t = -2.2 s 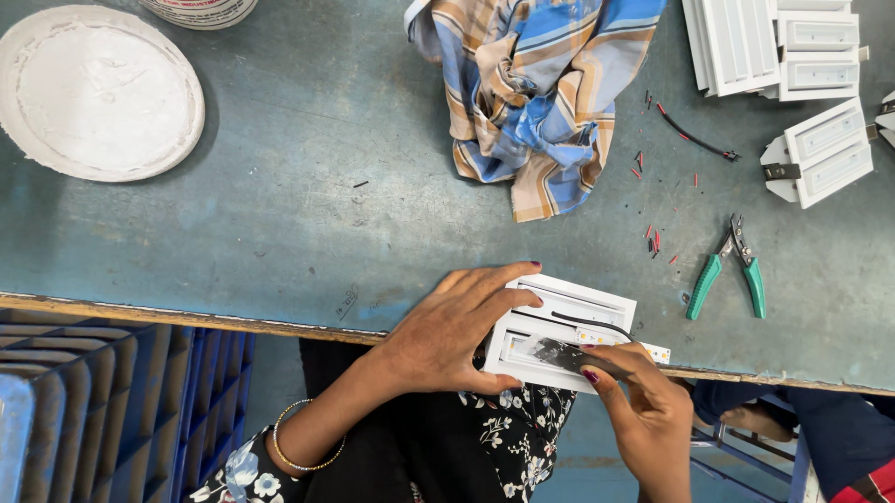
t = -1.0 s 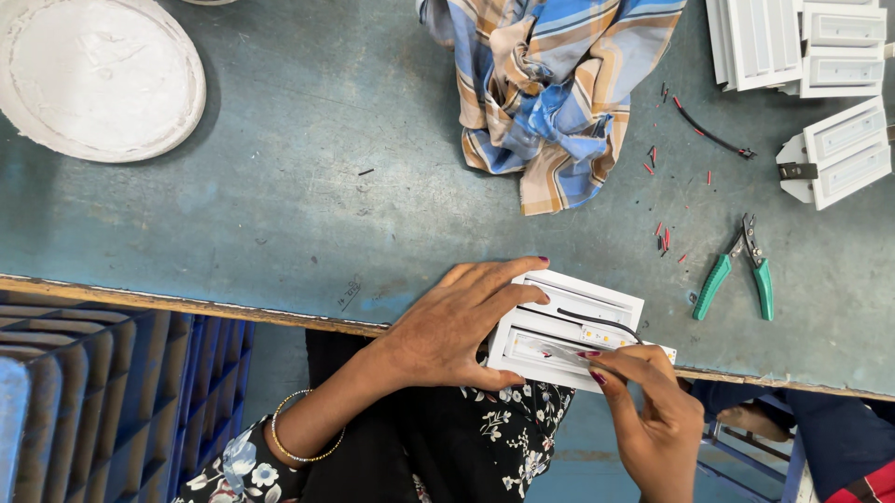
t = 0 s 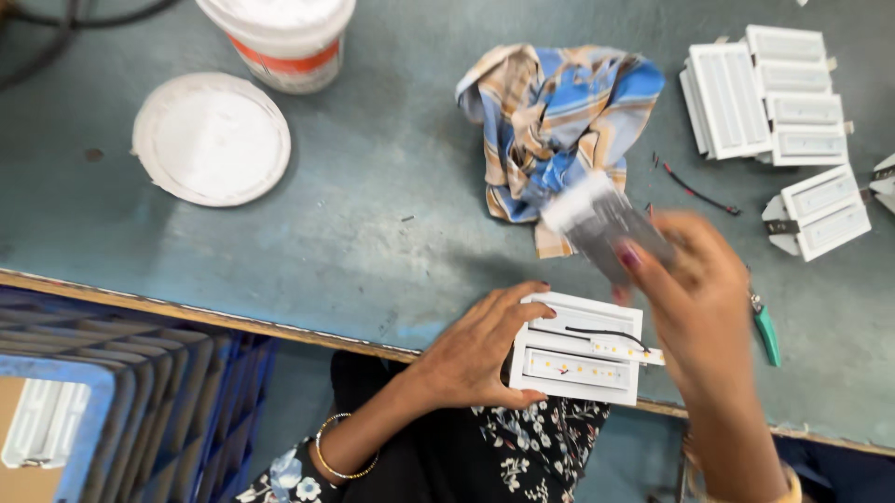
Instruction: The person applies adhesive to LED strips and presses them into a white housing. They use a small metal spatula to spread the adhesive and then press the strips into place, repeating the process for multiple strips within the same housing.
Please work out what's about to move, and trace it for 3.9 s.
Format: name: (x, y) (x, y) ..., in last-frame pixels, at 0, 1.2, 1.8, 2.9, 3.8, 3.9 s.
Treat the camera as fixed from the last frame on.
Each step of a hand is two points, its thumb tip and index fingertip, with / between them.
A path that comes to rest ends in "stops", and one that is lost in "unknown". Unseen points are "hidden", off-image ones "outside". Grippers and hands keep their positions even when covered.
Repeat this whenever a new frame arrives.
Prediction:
white two-slot light housing: (576, 348) (562, 338) (534, 327) (555, 303) (558, 339) (554, 344)
flat metal spatula: (607, 231) (579, 173) (716, 402) (665, 391) (685, 289) (687, 290)
white LED strip with black wire: (625, 351) (625, 351) (625, 351) (633, 262) (547, 343) (539, 349)
left hand: (539, 400)/(547, 309) (523, 388)/(529, 304) (542, 394)/(632, 314) (609, 323)/(588, 227) (506, 357)/(476, 296) (488, 345)/(459, 289)
right hand: (632, 260)/(642, 231) (601, 212)/(604, 188) (709, 420)/(715, 407) (635, 390)/(636, 360) (667, 297)/(647, 278) (667, 297)/(652, 278)

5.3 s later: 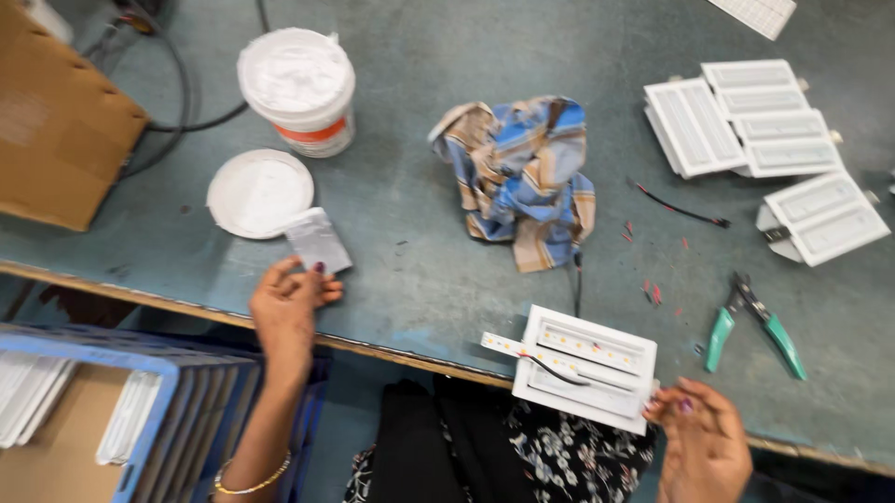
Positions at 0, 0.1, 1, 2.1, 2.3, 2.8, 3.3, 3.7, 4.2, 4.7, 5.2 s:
white two-slot light housing: (585, 369) (585, 369) (577, 370) (587, 387) (584, 385) (582, 384) (585, 377) (585, 367) (584, 363) (588, 366) (616, 417)
white LED strip with black wire: (520, 351) (520, 351) (646, 411) (646, 412) (637, 389) (635, 415) (653, 409) (655, 422) (648, 424) (655, 456) (641, 462)
left hand: (318, 267)/(310, 256) (314, 266)/(297, 250) (552, 435)/(570, 307) (561, 441)/(625, 344) (559, 435)/(623, 343) (556, 432)/(619, 340) (559, 420)/(624, 339) (562, 411)/(626, 329) (571, 409)/(628, 324) (572, 409)/(632, 325) (586, 460)/(675, 370)
right hand: (683, 403)/(685, 383) (664, 402)/(665, 386) (640, 426)/(649, 406) (610, 428)/(628, 413) (625, 423)/(640, 399) (620, 417)/(619, 397) (660, 432)/(656, 413) (648, 426)/(638, 409) (664, 424)/(643, 410) (638, 458)/(641, 433) (664, 482)/(660, 460)

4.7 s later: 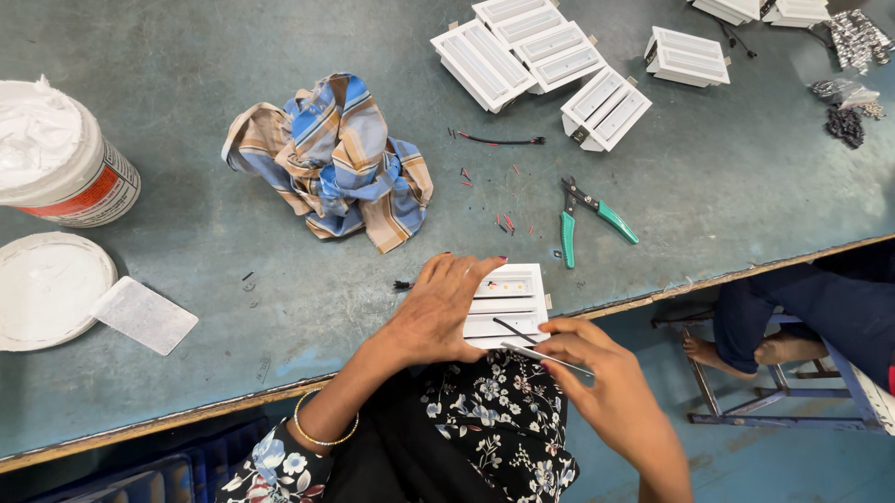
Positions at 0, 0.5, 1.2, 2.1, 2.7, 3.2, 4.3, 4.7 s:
white two-slot light housing: (489, 307) (523, 341) (491, 325) (493, 304) (489, 307) (490, 305) stops
white LED strip with black wire: (547, 359) (526, 371) (493, 370) (497, 337) (476, 342) (486, 331) (497, 326) (499, 324)
left hand: (483, 352)/(498, 258) (502, 390)/(534, 281) (463, 376)/(487, 276) (473, 344)/(493, 278) (471, 359)/(472, 339) (475, 346)/(477, 325) (474, 301)/(490, 308) (476, 320)/(509, 317)
right hand: (543, 366)/(539, 344) (559, 376)/(551, 360) (523, 358)/(508, 350) (520, 343)/(519, 332) (522, 351)/(521, 342) (524, 343)/(523, 339) (526, 324)/(526, 317) (531, 327)/(531, 320)

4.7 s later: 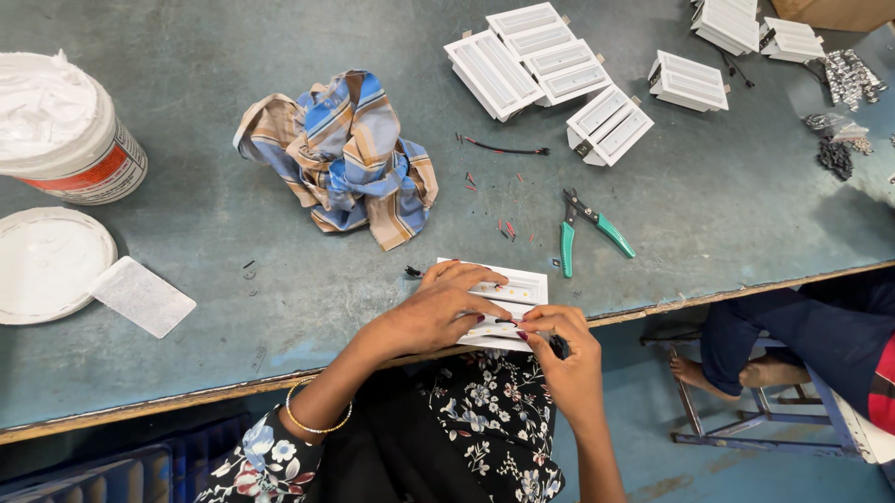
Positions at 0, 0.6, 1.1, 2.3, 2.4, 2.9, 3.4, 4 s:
white two-slot light housing: (489, 305) (490, 305) (492, 305) (488, 309) (488, 309) (484, 311) (491, 300) (508, 287)
flat metal spatula: (141, 296) (141, 296) (141, 296) (141, 296) (141, 296) (141, 296) (141, 296) (178, 281)
left hand: (472, 323)/(505, 322) (488, 331)/(496, 320) (472, 341)/(473, 324) (459, 327)/(466, 297) (461, 325)/(469, 299) (458, 331)/(462, 310) (474, 326)/(474, 307) (488, 317)/(496, 295)
right hand: (526, 334)/(526, 326) (524, 328)/(528, 322) (524, 346)/(522, 337) (525, 320)/(524, 315) (525, 321)/(524, 316) (539, 321)/(536, 303) (499, 269)/(500, 246) (195, 313)/(220, 259)

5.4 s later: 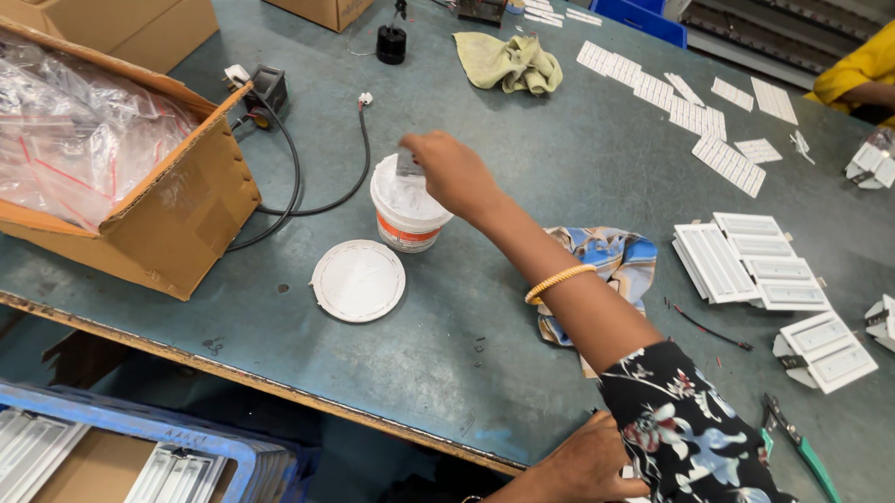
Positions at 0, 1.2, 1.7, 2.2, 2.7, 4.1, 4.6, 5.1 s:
white two-slot light housing: hidden (647, 467) (668, 481) (664, 479) (664, 478) (651, 466) (658, 475) (647, 475)
flat metal spatula: (413, 162) (456, 171) (439, 178) (467, 174) (459, 180) (495, 182) (728, 409) outside
left hand: (656, 488)/(669, 438) (652, 490)/(650, 470) (635, 488)/(647, 462) (633, 487)/(645, 450) (631, 482)/(647, 443) (644, 478)/(649, 457) (622, 483)/(630, 463) (614, 499)/(621, 477)
right hand: (423, 162)/(405, 145) (469, 169)/(461, 157) (448, 177)/(449, 170) (471, 174)/(483, 174) (460, 176)/(464, 167) (501, 184)/(505, 174) (738, 434)/(727, 407) outside

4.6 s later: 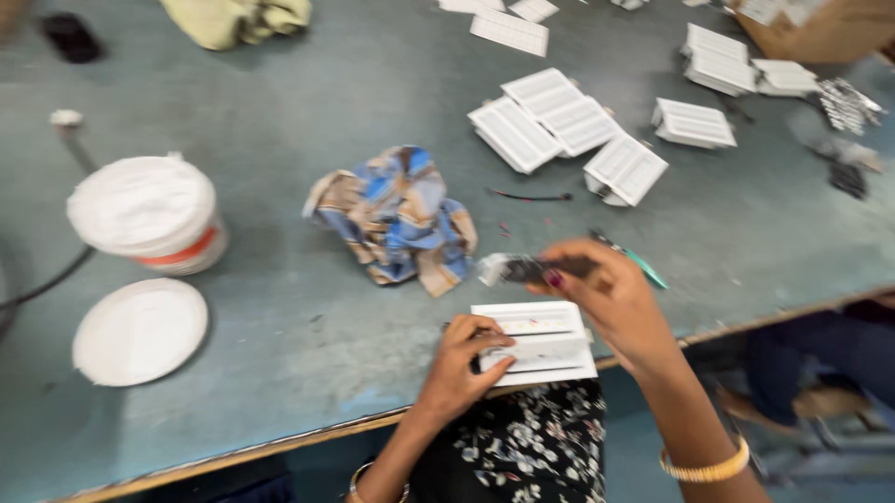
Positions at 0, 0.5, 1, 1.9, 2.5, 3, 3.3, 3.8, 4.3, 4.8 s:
flat metal spatula: (529, 270) (599, 378) (557, 374) (557, 376) (553, 374) (563, 371) (555, 376) (570, 367) (587, 364) (585, 370)
left hand: (509, 366)/(508, 346) (507, 382)/(505, 362) (515, 390)/(509, 365) stops
right hand: (558, 282)/(548, 263) (621, 409)/(610, 384) (584, 409)/(561, 382) (590, 416)/(564, 384) (583, 404)/(560, 378) (593, 400)/(569, 376) (586, 402)/(562, 379) (602, 396)/(577, 369) (620, 390)/(597, 369) (613, 407)/(591, 373)

